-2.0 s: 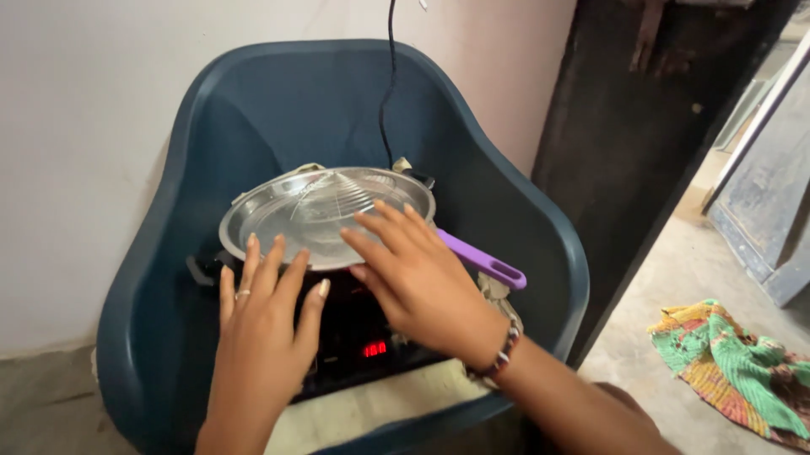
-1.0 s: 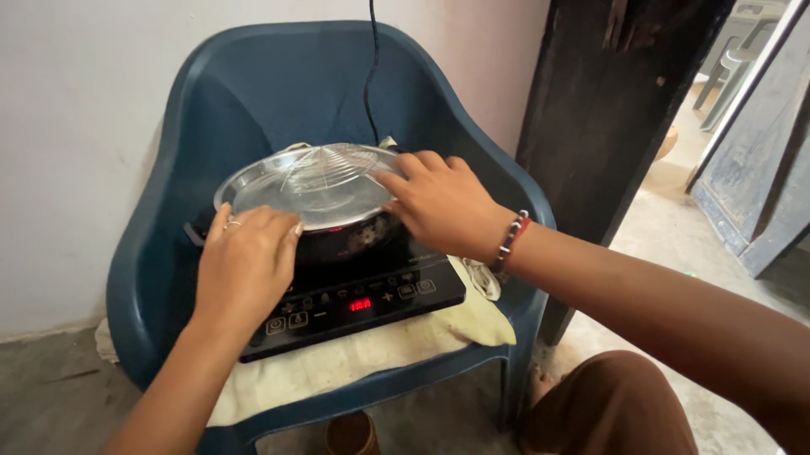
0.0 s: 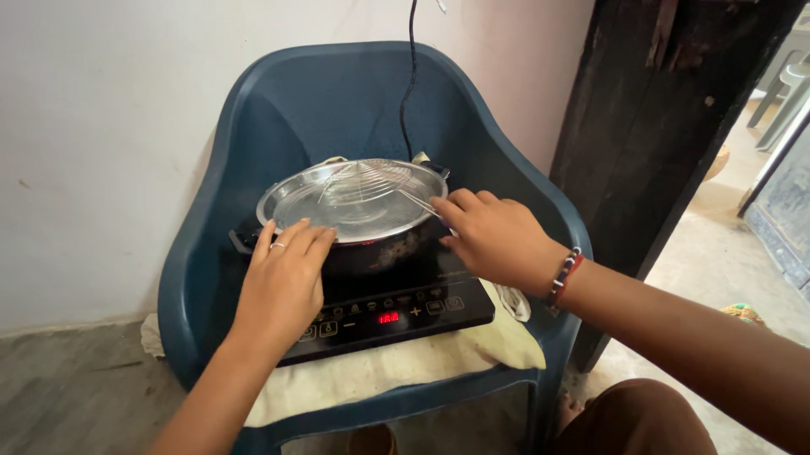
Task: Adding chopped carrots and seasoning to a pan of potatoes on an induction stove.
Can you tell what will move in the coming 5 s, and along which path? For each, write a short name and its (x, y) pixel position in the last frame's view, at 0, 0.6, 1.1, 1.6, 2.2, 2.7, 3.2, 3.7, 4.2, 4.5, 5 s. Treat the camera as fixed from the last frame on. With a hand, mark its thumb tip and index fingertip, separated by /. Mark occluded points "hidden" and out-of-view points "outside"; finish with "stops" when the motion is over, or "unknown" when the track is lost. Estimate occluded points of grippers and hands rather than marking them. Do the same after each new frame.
wire skimmer with purple handle: (375, 183) (375, 181) (383, 181) (371, 160) (386, 117) (380, 123) (384, 126) (408, 111) (451, 94) (436, 104) (449, 103)
round steel plate lid: (352, 201) (352, 201) (352, 201) (352, 201) (351, 201) (351, 202) (353, 201) (355, 188) (327, 183) (340, 192) (350, 194)
left hand: (309, 266)/(330, 232) (314, 259)/(332, 234) (311, 259)/(333, 234) (309, 257)/(334, 234) (330, 240)/(332, 234) (335, 244)/(334, 236) (328, 237)/(335, 231) (334, 225)/(337, 213) (288, 235)/(287, 217) (301, 242)/(302, 225) (327, 233)/(331, 224)
right hand: (448, 243)/(435, 201) (468, 235)/(444, 203) (474, 238)/(454, 206) (485, 220)/(469, 191) (491, 234)/(485, 204) (482, 239)/(477, 211) (487, 243)/(480, 214) (499, 239)/(494, 211) (519, 230)/(511, 207) stops

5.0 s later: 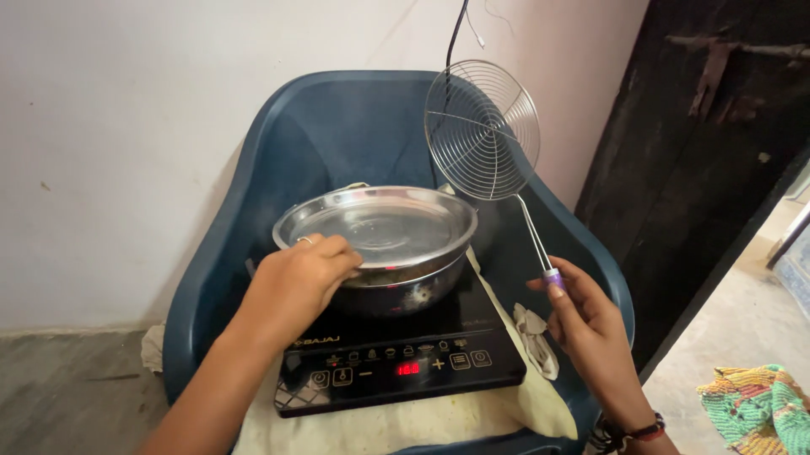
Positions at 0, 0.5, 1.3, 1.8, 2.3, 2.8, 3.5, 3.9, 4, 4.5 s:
wire skimmer with purple handle: (486, 139) (414, 219) (399, 226) (399, 226) (399, 226) (399, 226) (399, 226) (399, 226) (399, 226) hidden
left hand: (351, 273)/(356, 264) (382, 293)/(380, 279) (390, 292)/(371, 256) (341, 229)/(323, 199) (303, 150)/(286, 120) outside outside unknown
right hand: (553, 287)/(546, 260) (522, 304)/(516, 266) (469, 272)/(457, 236) (392, 216)/(386, 175) (335, 145)/(327, 96) outside outside unknown

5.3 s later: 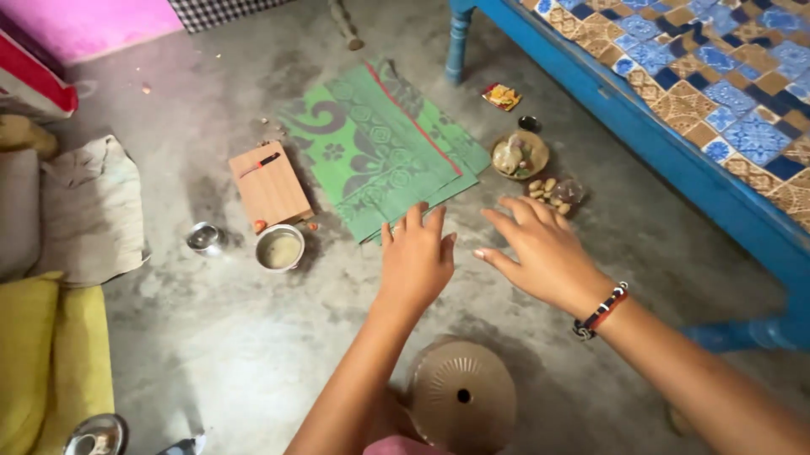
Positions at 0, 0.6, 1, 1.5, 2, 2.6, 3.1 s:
small steel bowl: (204, 238) (204, 238) (204, 238) (204, 238) (204, 238) (217, 239) (173, 205)
left hand: (450, 238)/(439, 206) (220, 185)/(209, 156) (43, 176)/(36, 157) (63, 165)/(57, 154) (135, 215)/(136, 212) (173, 245)/(173, 240) (182, 233)/(169, 228)
right hand: (479, 254)/(487, 210) (249, 173)/(257, 134) (143, 154)/(144, 119) (127, 141)/(119, 120) (205, 222)/(195, 222) (238, 250)/(237, 252) (196, 218)/(200, 217)

